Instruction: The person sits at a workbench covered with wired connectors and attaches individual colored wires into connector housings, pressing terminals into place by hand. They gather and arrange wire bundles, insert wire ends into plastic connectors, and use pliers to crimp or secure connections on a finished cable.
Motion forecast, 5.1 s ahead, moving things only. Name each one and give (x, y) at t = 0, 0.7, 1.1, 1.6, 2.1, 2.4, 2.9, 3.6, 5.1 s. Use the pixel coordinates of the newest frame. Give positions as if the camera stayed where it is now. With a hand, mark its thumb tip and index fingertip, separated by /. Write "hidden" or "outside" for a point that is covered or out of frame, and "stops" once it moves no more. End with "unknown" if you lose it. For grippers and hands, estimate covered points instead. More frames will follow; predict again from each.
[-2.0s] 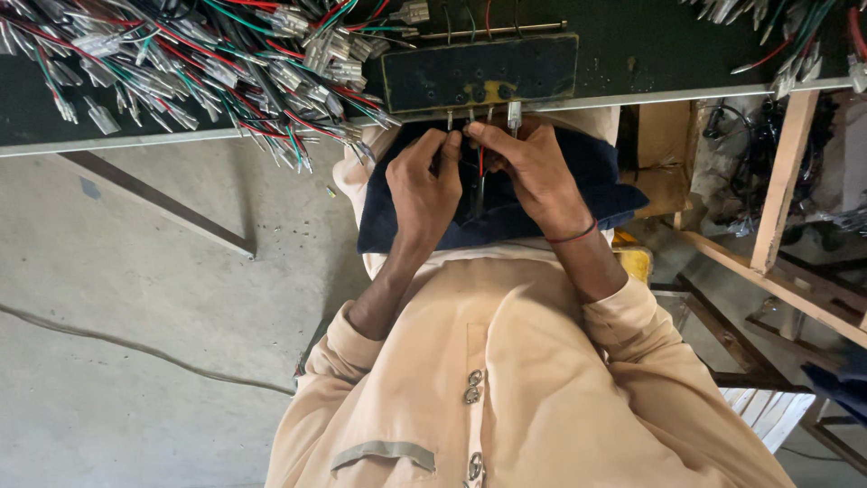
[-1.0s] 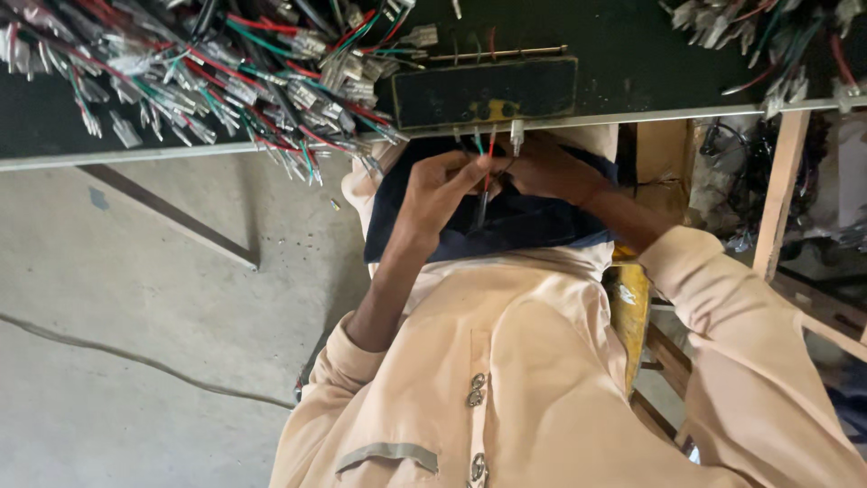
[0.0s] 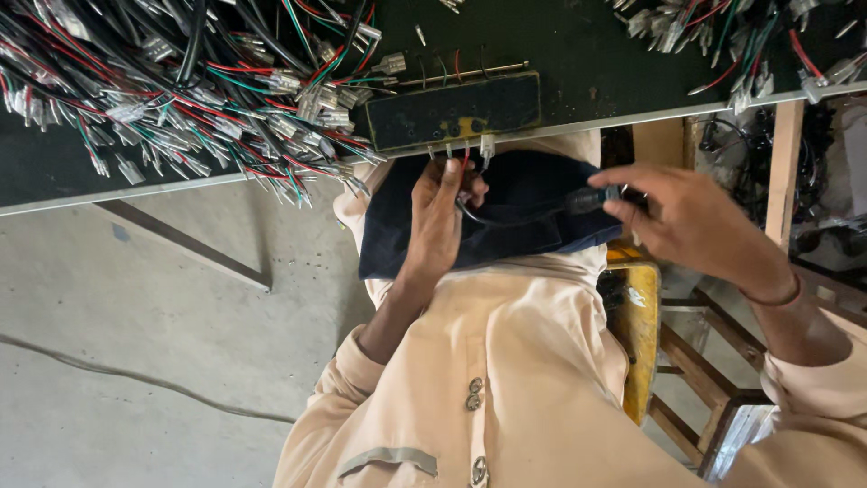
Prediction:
black switch cable with colored wires: (522, 220) (560, 213) (561, 238) (567, 238) (519, 226) (513, 231) (513, 219) (512, 226) (466, 214)
keys on a ring: hidden (720, 187) (694, 261) (680, 333) (622, 317) (629, 309) (637, 279) (798, 258) (615, 222)
left hand: (451, 157)/(467, 163) (460, 206)/(435, 174) (451, 177)/(463, 184) (438, 171)/(470, 174) (594, 281)/(644, 247) (595, 274)/(601, 267) (606, 247)/(607, 245) (607, 226)/(595, 225) (573, 227)/(566, 201)
right hand: (609, 214)/(600, 188) (730, 169)/(724, 177) (705, 246)/(694, 246) (659, 319)/(678, 309) (610, 314)/(632, 304) (625, 304)/(627, 328) (639, 266)/(636, 299) (745, 239)/(726, 229) (632, 229)/(625, 179)

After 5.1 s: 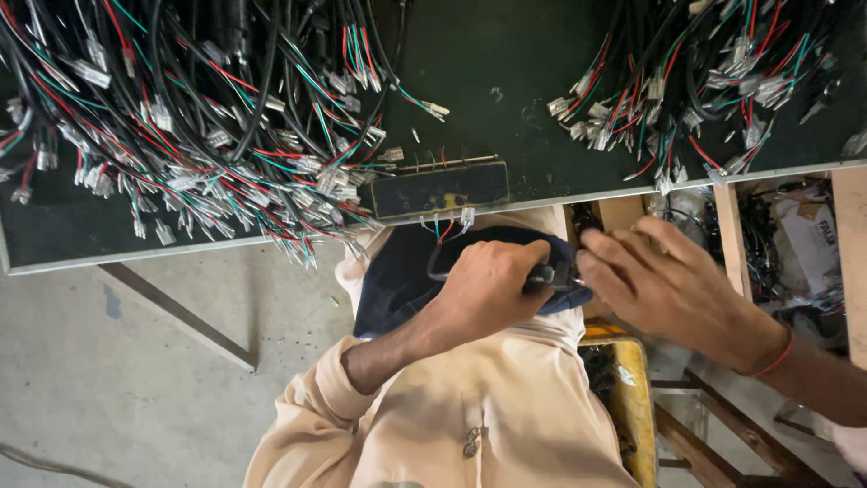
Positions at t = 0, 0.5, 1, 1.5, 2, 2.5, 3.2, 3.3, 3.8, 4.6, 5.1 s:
black switch cable with colored wires: (454, 277) (449, 277) (443, 270) (475, 292) hidden hidden outside stops
black switch cable with colored wires: hidden hidden hidden hidden hidden hidden outside outside (514, 278) (495, 261) (492, 301)
keys on a ring: (574, 278) (560, 275) (552, 264) hidden hidden hidden outside stops
left hand: (546, 289)/(538, 267) (544, 282)/(533, 265) (534, 269)/(530, 252) (521, 359)/(542, 312) outside (486, 266)/(491, 249) (489, 294)/(507, 263) (471, 261)/(490, 240) (510, 294)/(515, 272) (475, 267)/(495, 270) (475, 293)/(476, 295)
right hand: (593, 288)/(580, 246) (575, 292)/(573, 281) (560, 276)/(558, 262) (532, 268)/(504, 269) (375, 254)/(371, 195) outside outside (557, 40)/(555, 16) (539, 287)/(526, 273) (493, 265)/(491, 247) (490, 281)/(492, 273)

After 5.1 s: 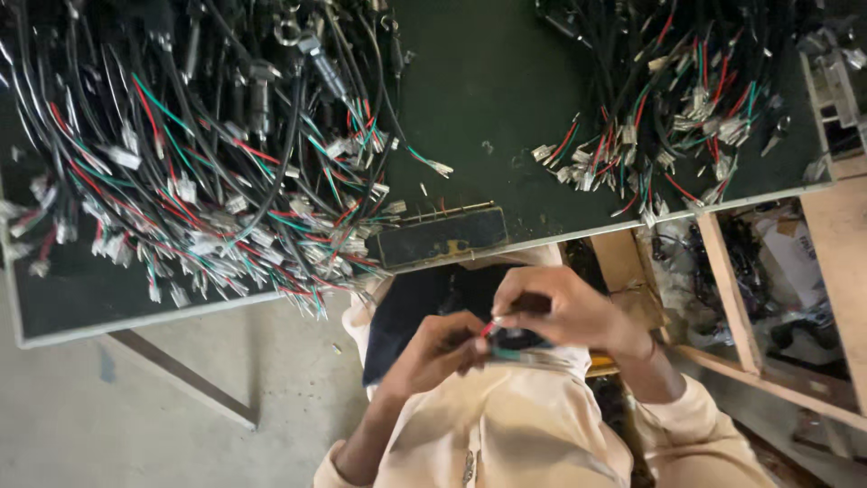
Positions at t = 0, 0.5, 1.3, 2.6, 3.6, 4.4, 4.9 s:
black switch cable with colored wires: (499, 339) (506, 294) (474, 302) (468, 305) (469, 314) (463, 304) (450, 295)
left hand: (482, 332)/(482, 333) (489, 299)/(482, 291) (485, 304)/(472, 291) (460, 301)/(465, 300) (455, 295)/(458, 298) (444, 290)/(451, 290) (438, 299)/(440, 296)
right hand: (496, 320)/(497, 312) (519, 268)/(507, 269) (498, 270)/(500, 250) (493, 293)/(479, 297) (485, 281)/(472, 285) (490, 262)/(477, 272) (472, 274)/(463, 285)

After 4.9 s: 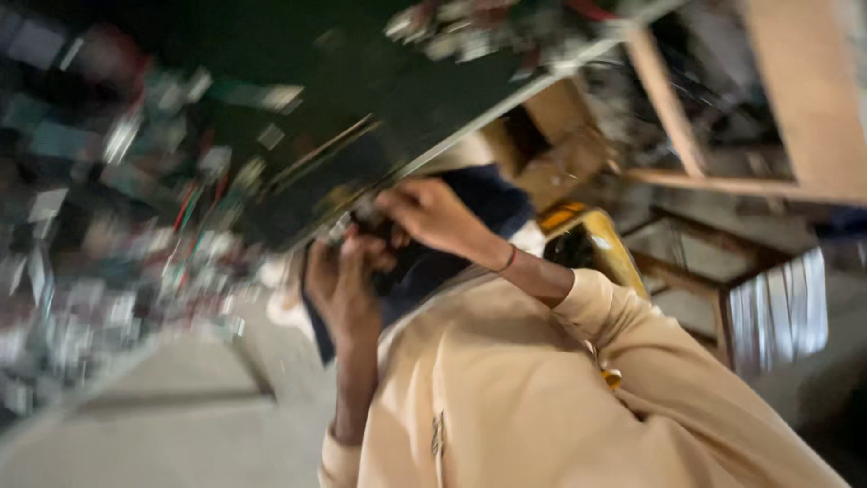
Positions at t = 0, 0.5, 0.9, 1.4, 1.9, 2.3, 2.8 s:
black switch cable with colored wires: (366, 230) (357, 227) (384, 231) (389, 231) (390, 231) (384, 229) (386, 239)
left hand: (353, 243)/(355, 236) (345, 235)/(347, 242) (364, 224)/(368, 230) (373, 219)/(383, 228) (369, 216)/(377, 228) (358, 216)/(361, 221) (356, 222)/(363, 232)
right hand: (381, 197)/(379, 212) outside (382, 200)/(376, 214) (384, 195)/(381, 208) (378, 196)/(376, 210) (378, 216)/(380, 220) (371, 205)/(372, 212)

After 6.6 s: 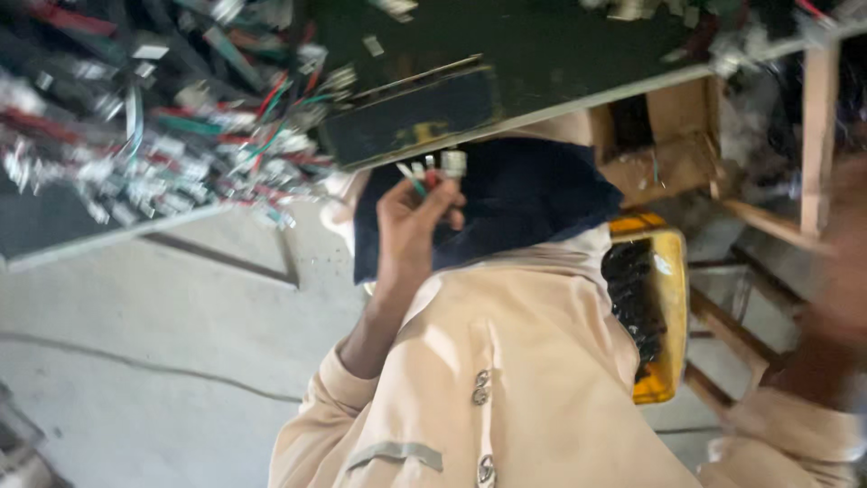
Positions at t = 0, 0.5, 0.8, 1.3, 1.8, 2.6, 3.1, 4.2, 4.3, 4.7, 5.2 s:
black switch cable with colored wires: (433, 187) (471, 213) (479, 213) (482, 220) (483, 222) (482, 226) (485, 224) (481, 227) (479, 227) stops
left hand: (448, 187)/(452, 188) (473, 206)/(468, 195) (478, 209)/(478, 202) (482, 216)/(476, 207) (480, 221)/(472, 209) (478, 224)/(469, 212) (477, 218)/(474, 207) (479, 221)/(477, 213) (479, 222)/(476, 214) (478, 222)/(473, 210) (475, 223)/(473, 223)
right hand: (759, 166)/(764, 168) (492, 184)/(491, 173) (499, 181)/(493, 179) (501, 186)/(497, 184) (502, 192)/(500, 185) (497, 203)/(495, 198) (493, 215)/(481, 187) (488, 212)/(485, 206) (483, 214)/(481, 210) (490, 199)/(488, 194) (479, 207)/(476, 200)

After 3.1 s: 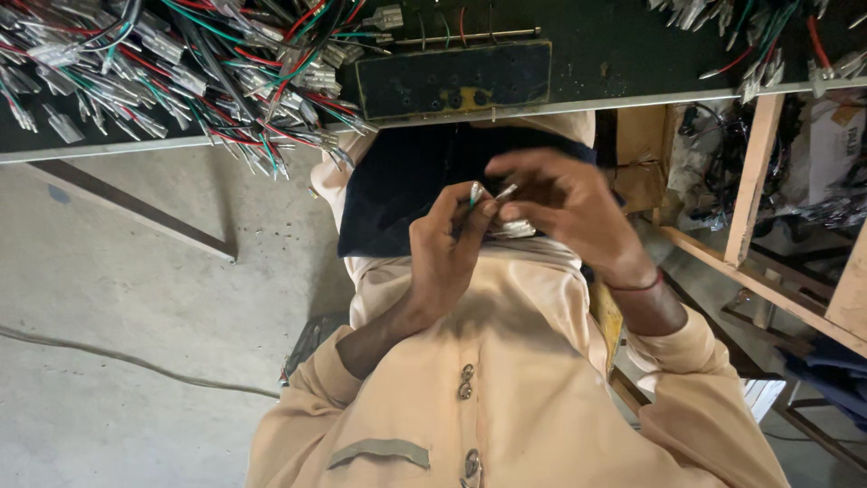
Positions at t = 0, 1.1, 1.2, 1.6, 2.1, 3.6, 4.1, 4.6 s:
black switch cable with colored wires: (494, 213) (490, 215) (488, 215) (490, 213) (483, 214) (476, 180) stops
left hand: (489, 205)/(485, 193) (487, 209)/(486, 200) (486, 210)/(484, 201) (489, 209)/(485, 196) (485, 210)/(481, 210) (465, 153)/(466, 158) (466, 160)/(467, 165) (467, 160)/(467, 165)
right hand: (510, 203)/(503, 173) (503, 200)/(500, 194) (497, 201)/(495, 197) (511, 186)/(508, 180) (495, 193)/(492, 186) (510, 138)/(504, 147) (501, 140)/(500, 148) (499, 141)/(493, 149)

